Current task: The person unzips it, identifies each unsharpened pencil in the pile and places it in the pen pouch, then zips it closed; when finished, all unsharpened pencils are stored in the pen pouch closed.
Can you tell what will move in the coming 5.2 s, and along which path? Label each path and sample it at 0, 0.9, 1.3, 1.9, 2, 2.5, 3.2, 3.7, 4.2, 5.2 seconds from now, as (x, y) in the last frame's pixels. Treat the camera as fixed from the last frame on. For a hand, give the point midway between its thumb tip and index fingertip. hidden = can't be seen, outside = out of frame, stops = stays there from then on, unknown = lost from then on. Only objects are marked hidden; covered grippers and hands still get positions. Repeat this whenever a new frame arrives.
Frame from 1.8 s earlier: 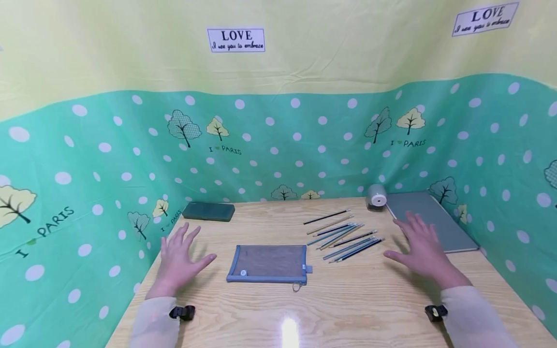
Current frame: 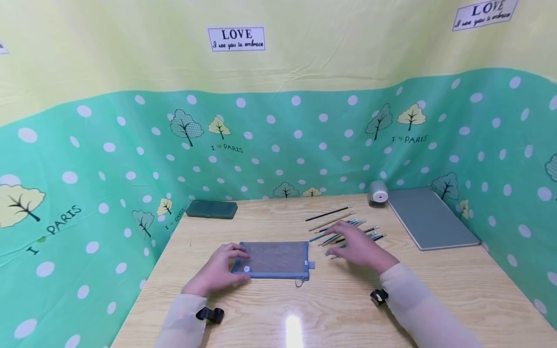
blue mesh pen pouch: (272, 259) (272, 255) (271, 252) (269, 251) (267, 250) (265, 250) (263, 245) stops
left hand: (245, 270) (242, 269) (238, 260) (234, 253) (235, 253) (234, 251) (239, 244) (261, 253) (278, 258) (278, 257)
right hand: (324, 244) (315, 250) (308, 253) (300, 254) (300, 254) (298, 254) (298, 249) (298, 248) (297, 250) (295, 253)

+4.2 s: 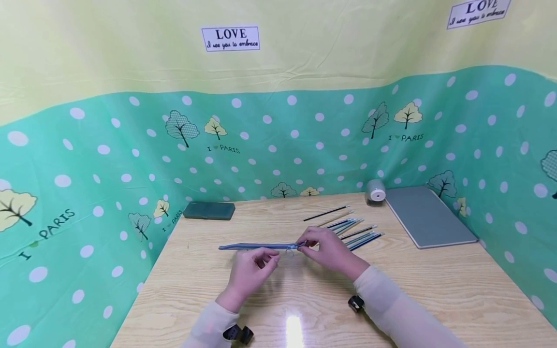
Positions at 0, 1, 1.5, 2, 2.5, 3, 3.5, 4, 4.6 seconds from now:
blue mesh pen pouch: (261, 246) (261, 246) (263, 248) (265, 248) (266, 249) (267, 251) (266, 250) (267, 250) (268, 256)
left hand: (275, 259) (276, 257) (269, 258) (253, 255) (238, 255) (229, 259) (218, 259) (210, 260) (210, 267)
right hand: (295, 250) (293, 253) (294, 253) (297, 251) (300, 250) (303, 251) (305, 251) (307, 249) (307, 255)

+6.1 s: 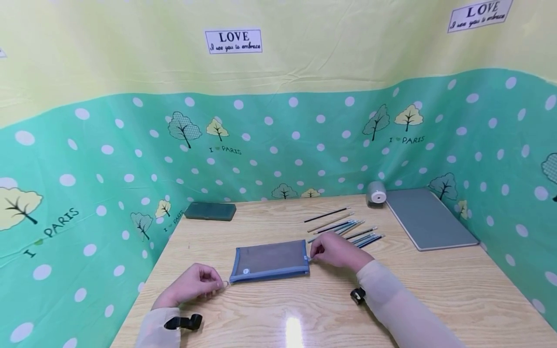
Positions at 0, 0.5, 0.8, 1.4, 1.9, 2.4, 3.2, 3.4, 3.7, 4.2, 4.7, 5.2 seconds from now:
blue mesh pen pouch: (271, 260) (270, 261) (270, 260) (271, 261) (271, 261) (271, 260) (267, 258) (263, 256) (260, 253) (256, 250) stops
left hand: (217, 289) (218, 293) (219, 292) (227, 277) (240, 276) (242, 283) (239, 278) (237, 274) (234, 268) (229, 261) (224, 258) (221, 257)
right hand: (310, 261) (310, 262) (310, 262) (314, 251) (324, 237) (336, 229) (341, 226) (341, 227) (339, 227) (336, 224) (335, 218) (328, 215)

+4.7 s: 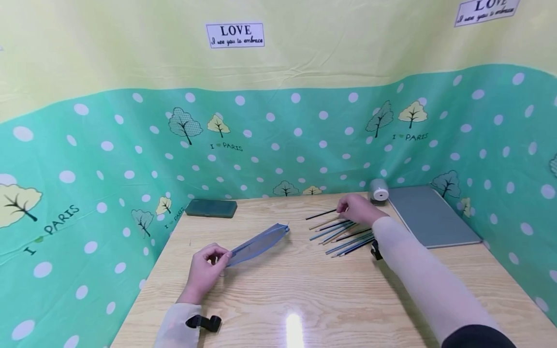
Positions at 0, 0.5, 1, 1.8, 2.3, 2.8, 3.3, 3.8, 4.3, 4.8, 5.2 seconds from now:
black unsharpened pencil: (326, 213) (326, 213) (325, 213) (324, 215) (316, 206) (310, 210) (304, 215) (294, 225) (284, 236) (277, 243) (270, 250)
left hand: (225, 256) (223, 255) (222, 255) (221, 254) (221, 254) (224, 255) (228, 253) (236, 255) stops
right hand: (337, 216) (330, 212) (327, 213) (324, 215) (318, 209) (307, 213) (299, 219) (287, 229) (278, 240) (275, 245) (270, 248)

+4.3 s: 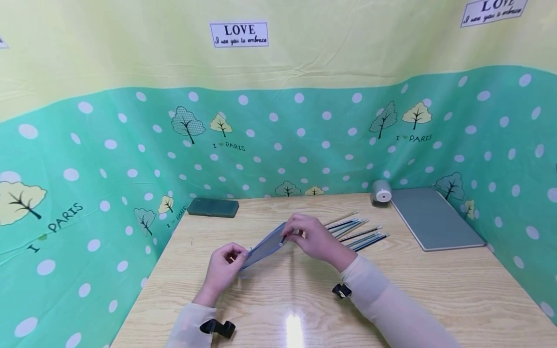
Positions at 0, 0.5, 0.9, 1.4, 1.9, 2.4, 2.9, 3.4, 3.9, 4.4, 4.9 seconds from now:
black unsharpened pencil: (286, 237) (279, 244) (272, 250) (264, 253) (262, 254) hidden hidden hidden hidden hidden hidden
right hand: (281, 240) (277, 245) (272, 248) (270, 250) (267, 249) (267, 249) (272, 246) (280, 239) (297, 226) (313, 215) (326, 213)

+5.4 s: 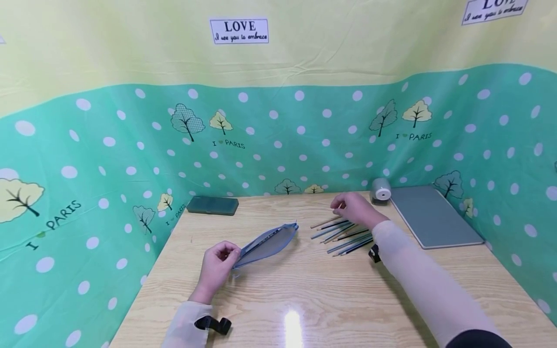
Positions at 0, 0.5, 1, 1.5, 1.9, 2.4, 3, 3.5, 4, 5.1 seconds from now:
yellow unsharpened pencil: (332, 219) (332, 219) (332, 219) (332, 219) (332, 216) (330, 211) (323, 209) (317, 205) (322, 205) (306, 227)
right hand: (331, 212) (333, 213) (334, 216) (333, 219) (334, 220) (332, 214) (325, 213) (321, 211) (317, 215) (306, 222)

